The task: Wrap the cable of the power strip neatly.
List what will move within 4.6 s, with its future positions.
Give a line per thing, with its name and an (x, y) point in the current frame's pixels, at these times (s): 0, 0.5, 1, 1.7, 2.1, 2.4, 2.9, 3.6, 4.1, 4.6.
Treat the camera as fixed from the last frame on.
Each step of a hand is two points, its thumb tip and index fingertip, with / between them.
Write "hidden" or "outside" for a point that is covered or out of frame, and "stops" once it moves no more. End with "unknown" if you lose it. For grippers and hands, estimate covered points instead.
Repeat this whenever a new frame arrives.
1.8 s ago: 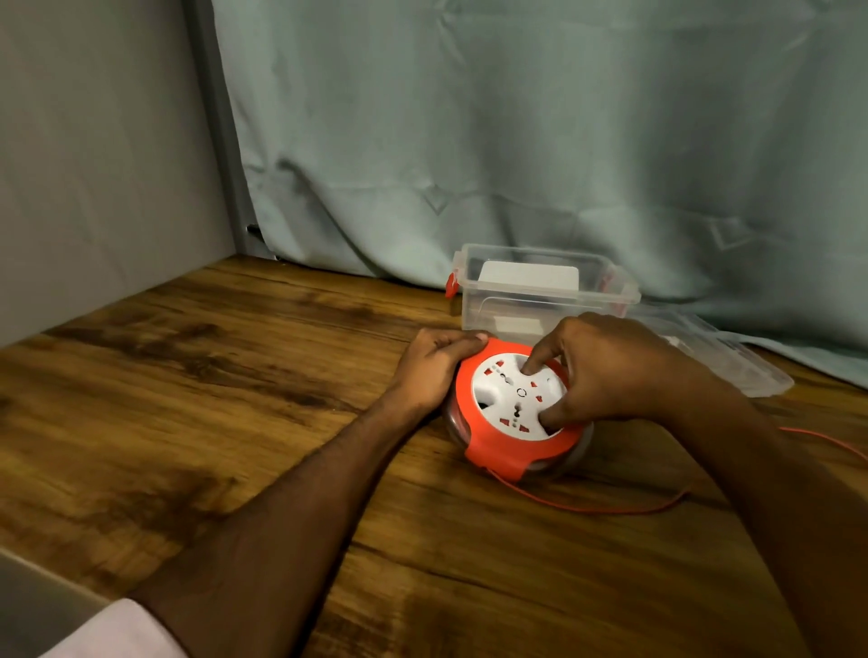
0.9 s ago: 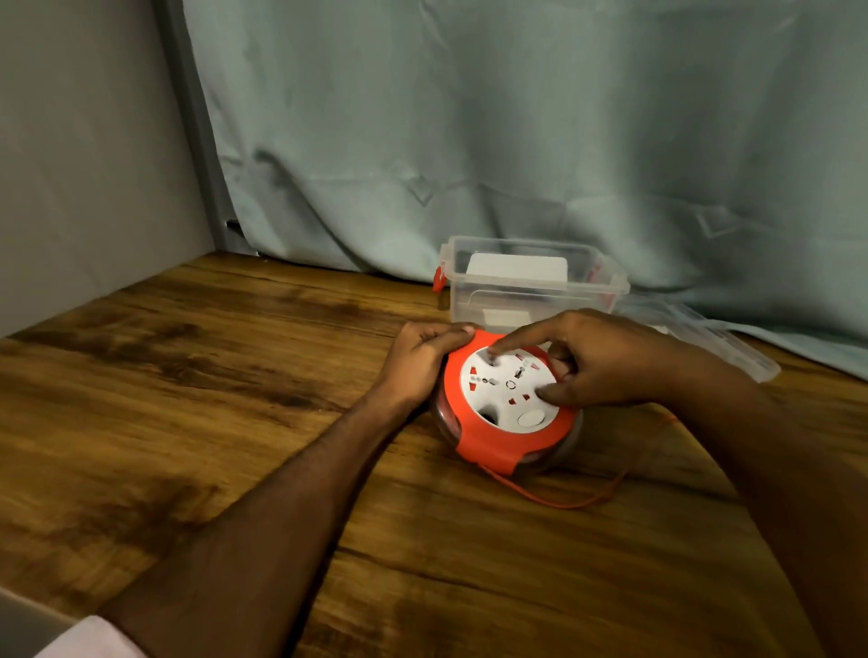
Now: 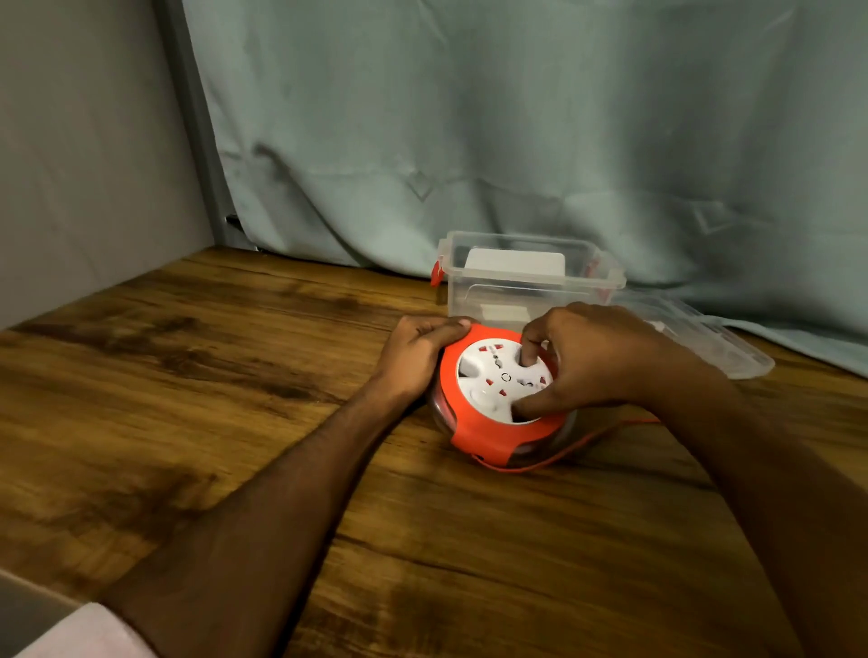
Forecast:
right hand: (514, 409)/(523, 359) (473, 393)/(528, 367) (536, 388)/(492, 348) (495, 410)/(546, 376) (476, 382)/(542, 383) (534, 388)/(503, 349) (524, 407)/(510, 350) (528, 373)/(512, 360) (529, 393)/(486, 337) (528, 395)/(489, 341)

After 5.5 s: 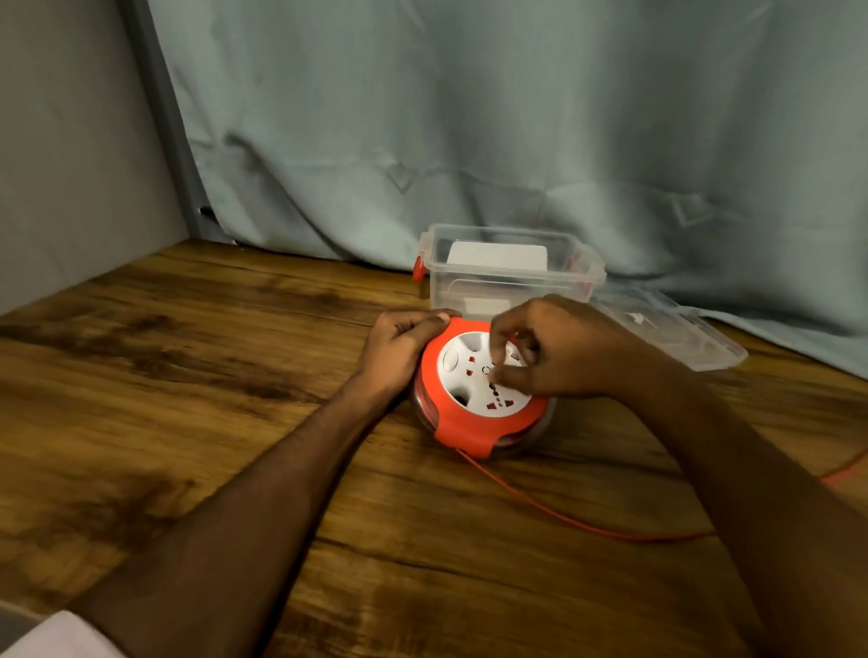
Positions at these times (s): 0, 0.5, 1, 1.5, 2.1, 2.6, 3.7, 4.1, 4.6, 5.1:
right hand: (490, 377)/(506, 367) (509, 396)/(477, 342) (480, 406)/(527, 370) (458, 385)/(514, 382) (506, 391)/(468, 342) (470, 403)/(527, 375) (487, 414)/(510, 371) (455, 402)/(519, 385) (507, 393)/(465, 348) (494, 411)/(489, 355)

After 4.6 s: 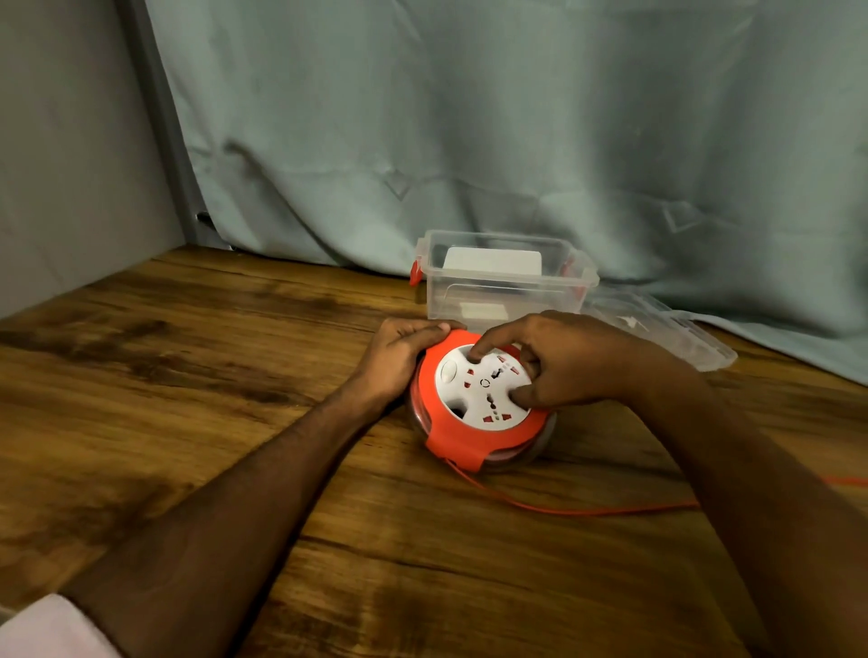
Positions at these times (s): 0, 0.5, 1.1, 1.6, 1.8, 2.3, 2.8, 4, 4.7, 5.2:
left hand: (444, 330)/(463, 330) (441, 328)/(456, 323) (441, 329)/(457, 325) (459, 339)/(471, 322) (456, 339)/(469, 328) stops
right hand: (508, 393)/(466, 350) (495, 412)/(490, 357) (455, 400)/(518, 386) (513, 392)/(473, 343) (508, 397)/(479, 344) (480, 410)/(525, 374) (499, 382)/(491, 363) (462, 402)/(517, 372) (514, 388)/(471, 349) (504, 403)/(490, 349)

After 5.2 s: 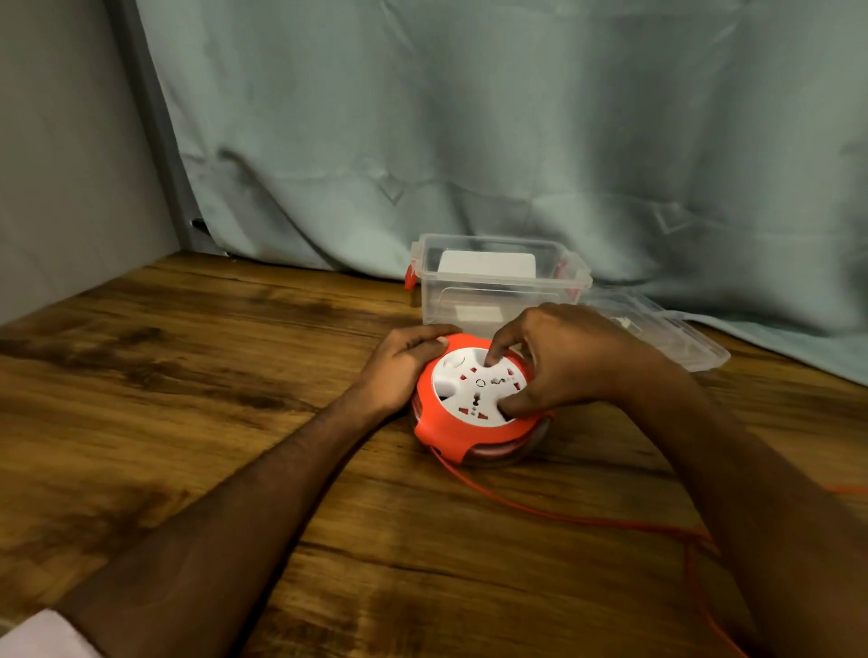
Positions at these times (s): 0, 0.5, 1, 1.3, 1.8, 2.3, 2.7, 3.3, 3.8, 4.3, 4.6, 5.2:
orange and white round power strip reel: (480, 396) (481, 397) (480, 394) (481, 396) (479, 396) (480, 396) (481, 396) (479, 396) (477, 395) (457, 368) (442, 325) (444, 338)
left hand: (444, 344)/(462, 331) (444, 342)/(463, 329) (439, 341)/(460, 329) (444, 340)/(465, 327) (442, 342)/(463, 330) (445, 342)/(466, 330) (444, 342)/(463, 330) (439, 343)/(457, 327) (441, 340)/(459, 328) (412, 325)/(419, 307) (389, 312)/(397, 296) (392, 315)/(401, 297)
right hand: (497, 406)/(483, 352) (481, 416)/(516, 377) (456, 400)/(519, 380) (510, 387)/(461, 355) (485, 417)/(502, 372) (450, 401)/(510, 385) (508, 389)/(467, 362) (477, 418)/(517, 378) (445, 389)/(504, 388) (512, 357)/(530, 390) (483, 433)/(452, 395) (481, 479)/(478, 472)

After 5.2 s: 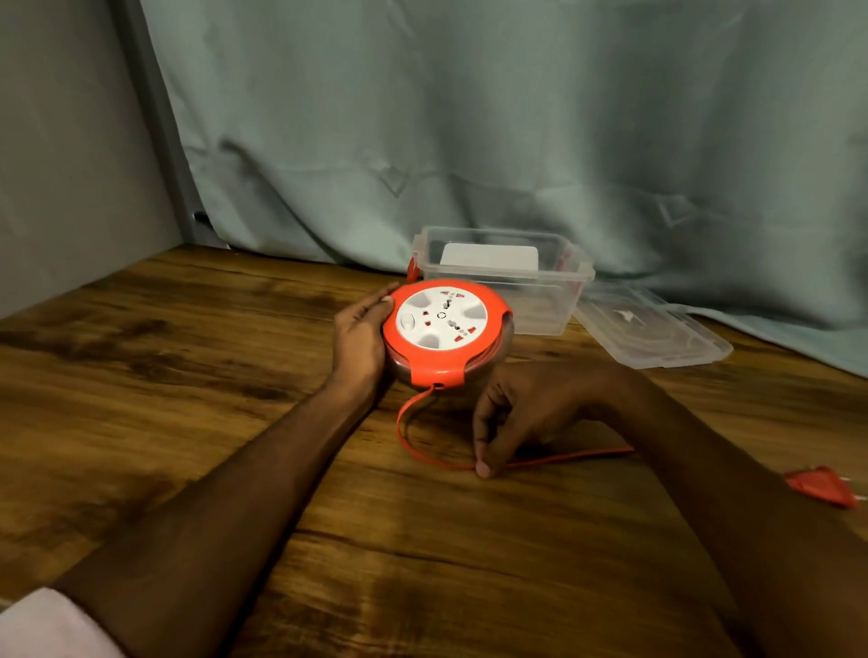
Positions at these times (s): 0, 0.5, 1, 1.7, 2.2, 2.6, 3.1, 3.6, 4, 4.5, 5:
orange and white round power strip reel: (446, 330) (464, 359) (482, 384) (478, 383) (478, 385) (481, 390) stops
left hand: (394, 307)/(404, 290) (416, 320)/(423, 302) (441, 330)/(461, 317) (438, 330)/(454, 316) (436, 333)/(455, 321) (443, 336)/(465, 327) stops
right hand: (483, 469)/(480, 463) (575, 399)/(572, 382) (507, 383)/(472, 340) (458, 395)/(511, 357) (479, 371)/(475, 353) (497, 404)/(487, 350) (450, 386)/(505, 371) (503, 393)/(466, 347) (487, 407)/(500, 364) (449, 385)/(501, 375) (500, 400)/(478, 352)

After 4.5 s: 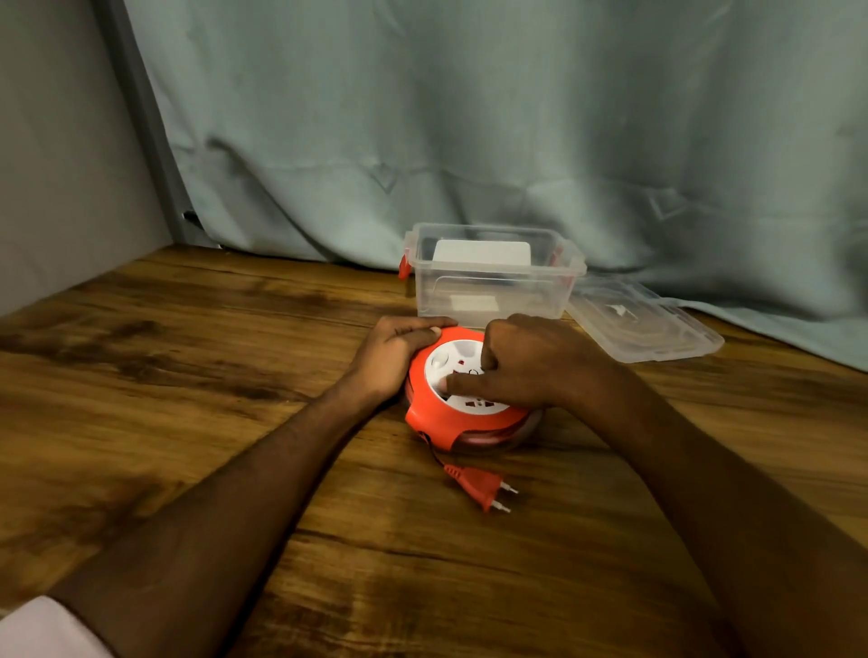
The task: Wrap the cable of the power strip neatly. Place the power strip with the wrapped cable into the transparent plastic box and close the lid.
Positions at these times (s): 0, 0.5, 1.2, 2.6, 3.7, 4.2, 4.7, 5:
orange and white round power strip reel: (473, 387) (473, 389) (473, 395) (495, 457) (513, 291) (483, 307) (473, 331) (473, 331)
transparent plastic box with red latches: (494, 273) (494, 273) (494, 273) (470, 308) (484, 327) (487, 335) (492, 335) (494, 335)
left hand: (432, 335)/(454, 323) (433, 336)/(452, 324) (442, 342)/(460, 333) (371, 273)/(385, 288) (377, 301)/(387, 309) (369, 302)/(390, 310) (373, 301)/(393, 309) (376, 300)/(397, 309)
right hand: (441, 381)/(493, 371) (492, 396)/(471, 348) (456, 413)/(507, 390) (535, 360)/(553, 345) (566, 297)/(589, 264) (508, 311)/(544, 276) (593, 252)/(591, 241) (591, 346)/(600, 342)

